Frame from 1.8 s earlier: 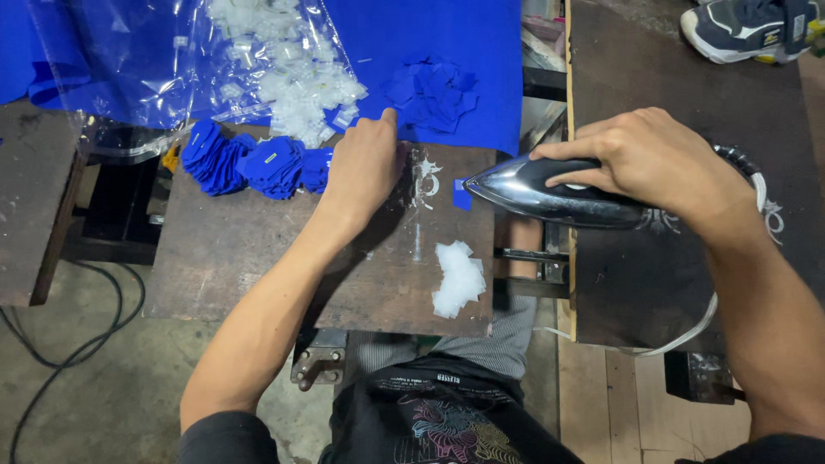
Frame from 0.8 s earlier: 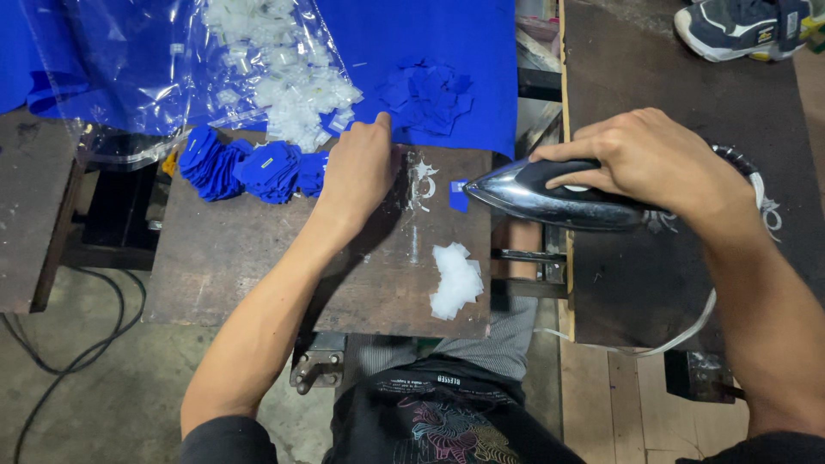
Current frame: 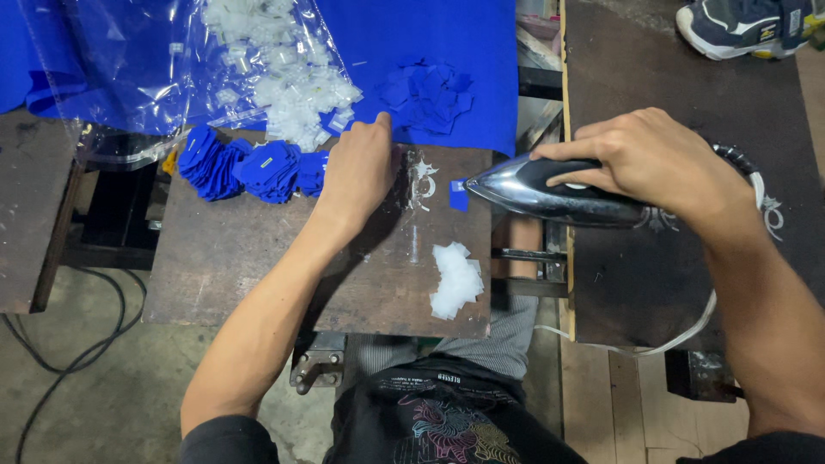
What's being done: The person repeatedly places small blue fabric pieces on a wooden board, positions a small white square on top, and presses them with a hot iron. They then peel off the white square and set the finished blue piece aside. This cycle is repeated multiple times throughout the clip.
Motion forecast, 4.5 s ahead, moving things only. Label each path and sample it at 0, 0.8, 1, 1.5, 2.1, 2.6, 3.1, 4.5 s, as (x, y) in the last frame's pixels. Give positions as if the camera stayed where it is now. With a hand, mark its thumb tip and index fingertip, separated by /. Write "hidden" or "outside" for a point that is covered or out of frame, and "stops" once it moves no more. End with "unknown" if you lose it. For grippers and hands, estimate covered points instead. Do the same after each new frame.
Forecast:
black and chrome clothes iron: (586, 192) (585, 195) (584, 191) (609, 156) (655, 97) (673, 115) stops
small blue fabric piece: (459, 197) (459, 197) (459, 197) (459, 197) (464, 198) (465, 195) (466, 194) (478, 167)
small translucent white square: (458, 186) (458, 186) (458, 186) (458, 186) (466, 187) (465, 185) (466, 185) (484, 153)
left hand: (383, 149)/(379, 141) (387, 149)/(380, 141) (388, 150)/(380, 141) (386, 154)/(385, 141) (452, 215)/(456, 201) (455, 208)/(448, 207) (455, 207)/(443, 204) (479, 157)/(484, 146)
right hand: (565, 183)/(536, 156) (562, 187)/(537, 155) (559, 183)/(536, 155) (602, 137)/(586, 105) (697, 88)/(725, 79) (704, 129)/(720, 127) (752, 155)/outside (490, 155)/(508, 155)

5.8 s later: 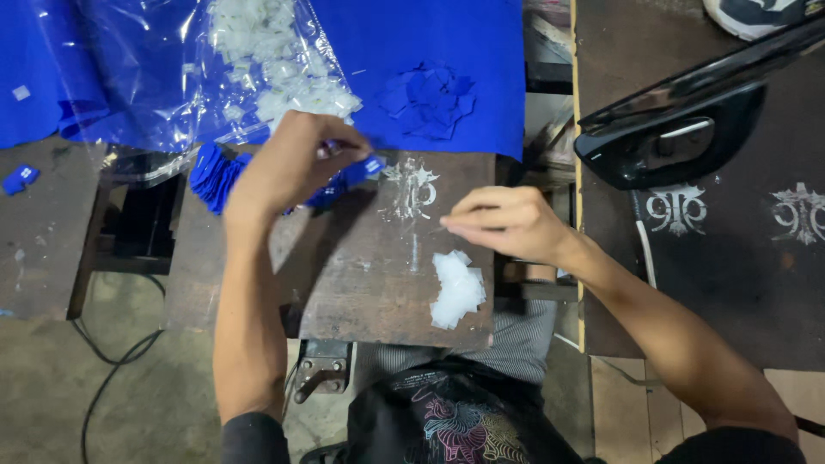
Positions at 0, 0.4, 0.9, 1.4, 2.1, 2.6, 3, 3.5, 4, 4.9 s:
small blue fabric piece: (365, 169) (323, 184) stops
small translucent white square: (443, 227) (446, 251) stops
left hand: (364, 157)/(371, 152) (321, 169)/(327, 166) (328, 147)/(338, 144) (342, 115)/(330, 111) (340, 111)/(333, 104) (329, 102)/(331, 104) (337, 100)/(342, 106) (371, 136)/(380, 136) (378, 137)/(353, 155) (428, 174)/(431, 169)
right hand: (452, 226)/(445, 229) (451, 252)/(444, 265) (466, 207)/(442, 214) (464, 209)/(437, 209) (464, 210)/(436, 210) (462, 211)/(436, 210) (465, 204)/(438, 197) (469, 122)/(456, 110) (442, 109)/(436, 90) (469, 140)/(475, 124)

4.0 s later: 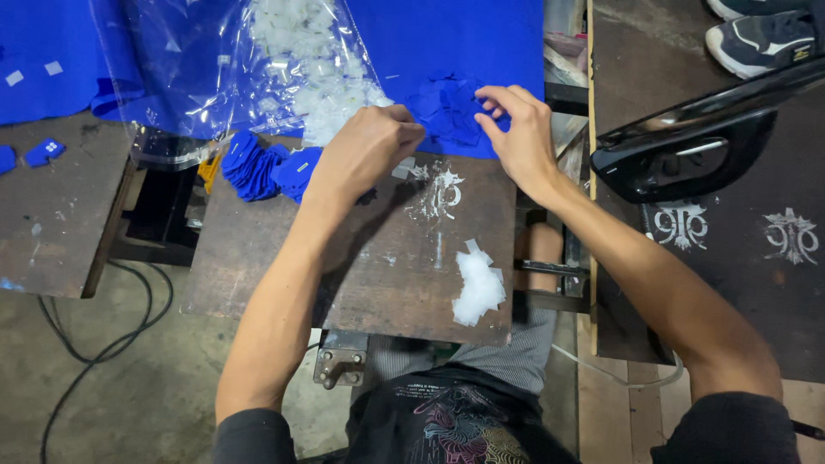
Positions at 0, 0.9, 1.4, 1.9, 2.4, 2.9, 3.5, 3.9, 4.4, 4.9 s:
small blue fabric piece: hidden (495, 145) (491, 148) (477, 216) (481, 208) stops
small translucent white square: hidden hidden hidden hidden (460, 180) (478, 181) (489, 179) (493, 176) (491, 176) (485, 182)
left hand: (419, 136)/(394, 151) (474, 171)/(478, 166) (459, 162)/(466, 160) (426, 163)/(432, 160) (454, 175)/(459, 177) (470, 184)/(478, 183) (494, 187)/(506, 156) (498, 182)/(507, 152) (485, 177)/(500, 140) (482, 185)/(492, 145)
right hand: (477, 116)/(474, 97) (509, 144)/(515, 129) (507, 151)/(513, 139) (491, 205)/(479, 198) (487, 195)/(476, 190) (497, 180)/(488, 153) (500, 186)/(501, 158) (503, 181)/(505, 156) (505, 178)/(503, 157) (498, 183)/(497, 182)

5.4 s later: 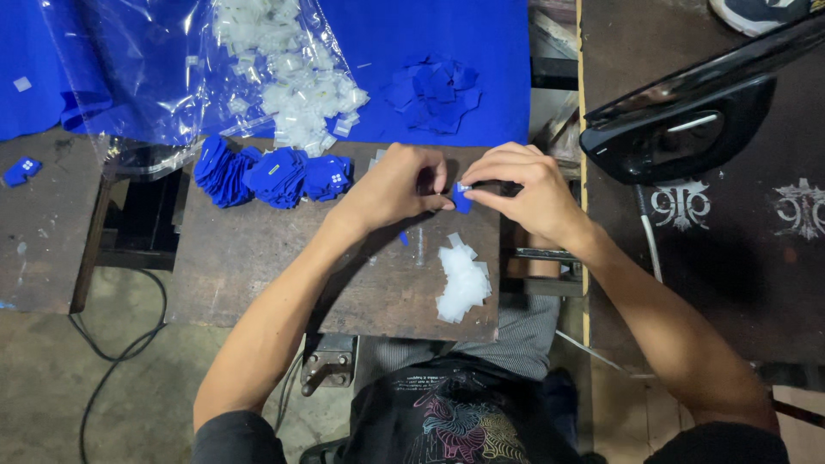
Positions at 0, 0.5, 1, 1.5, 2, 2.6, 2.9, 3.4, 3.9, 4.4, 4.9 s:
black and chrome clothes iron: (692, 110) (692, 110) (692, 110) (692, 110) (692, 110) (686, 122) (684, 117) (594, 153) (582, 195) stops
tiny blue fabric scrap: (404, 237) (404, 237) (404, 237) (404, 237) (404, 237) (405, 239) (407, 240) (380, 247) (353, 253) stops
left hand: (449, 208)/(440, 190) (448, 209)/(439, 194) (446, 208)/(436, 196) (446, 208)/(435, 196) (454, 209)/(431, 205) (398, 249)/(412, 234) (399, 246)/(411, 234) (378, 252)/(384, 231) (418, 221)/(431, 213) (434, 221)/(444, 216) (432, 216)/(445, 207)
right hand: (464, 192)/(461, 185) (463, 197)/(458, 188) (462, 197)/(460, 184) (476, 188)/(461, 174) (569, 156)/(559, 125) (694, 146)/(735, 145) (718, 136)/(723, 138) (588, 131)/(592, 87) (554, 192)/(543, 147) (539, 195)/(533, 157) (546, 198)/(539, 160)

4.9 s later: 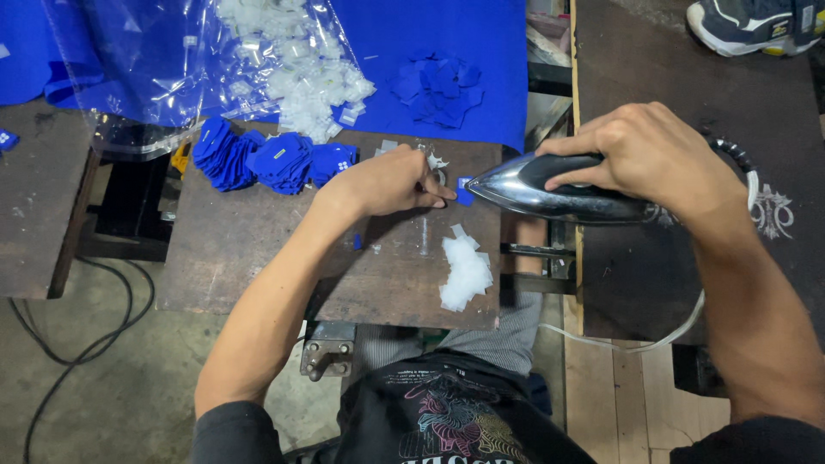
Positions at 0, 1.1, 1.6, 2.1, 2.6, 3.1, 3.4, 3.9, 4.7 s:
black and chrome clothes iron: (585, 188) (583, 182) (591, 185) (590, 187) (587, 180) (587, 187) (591, 189) (678, 92) (701, 118)
right hand: (554, 188)/(546, 153) (552, 182)/(539, 148) (558, 186)/(547, 153) (558, 187)/(548, 152) (557, 180)/(543, 145) (555, 186)/(547, 153) (560, 188)/(552, 147) (724, 61)/(759, 74) (756, 141)/(783, 137)

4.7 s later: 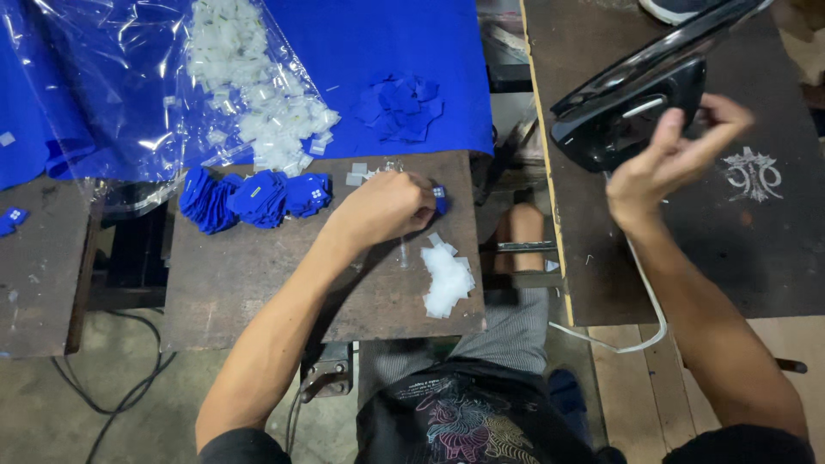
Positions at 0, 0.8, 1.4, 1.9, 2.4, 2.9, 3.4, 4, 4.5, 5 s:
small blue fabric piece: (440, 201) (448, 168) (454, 168) (454, 168) (446, 162) (376, 163) (311, 193) stops
small translucent white square: (438, 192) (449, 157) (457, 154) (455, 155) (452, 150) (438, 216) (432, 235) hidden hidden hidden
left hand: (419, 211)/(414, 216) (437, 182)/(429, 186) (445, 170)/(450, 153) (445, 166)/(451, 151) (444, 163)/(448, 147) (370, 158)/(380, 151) (303, 184)/(312, 181) (296, 151)/(297, 148) (292, 155)/(291, 147) (313, 140)/(314, 134)
right hand: (684, 113)/(712, 105) (452, 169)/(460, 122) (453, 162)/(474, 150) (454, 162)/(470, 152) (448, 167)/(452, 150) (440, 215)/(442, 216) (439, 241)/(434, 244) (436, 201)/(427, 203) (437, 201)/(428, 204) (443, 176)/(432, 172)

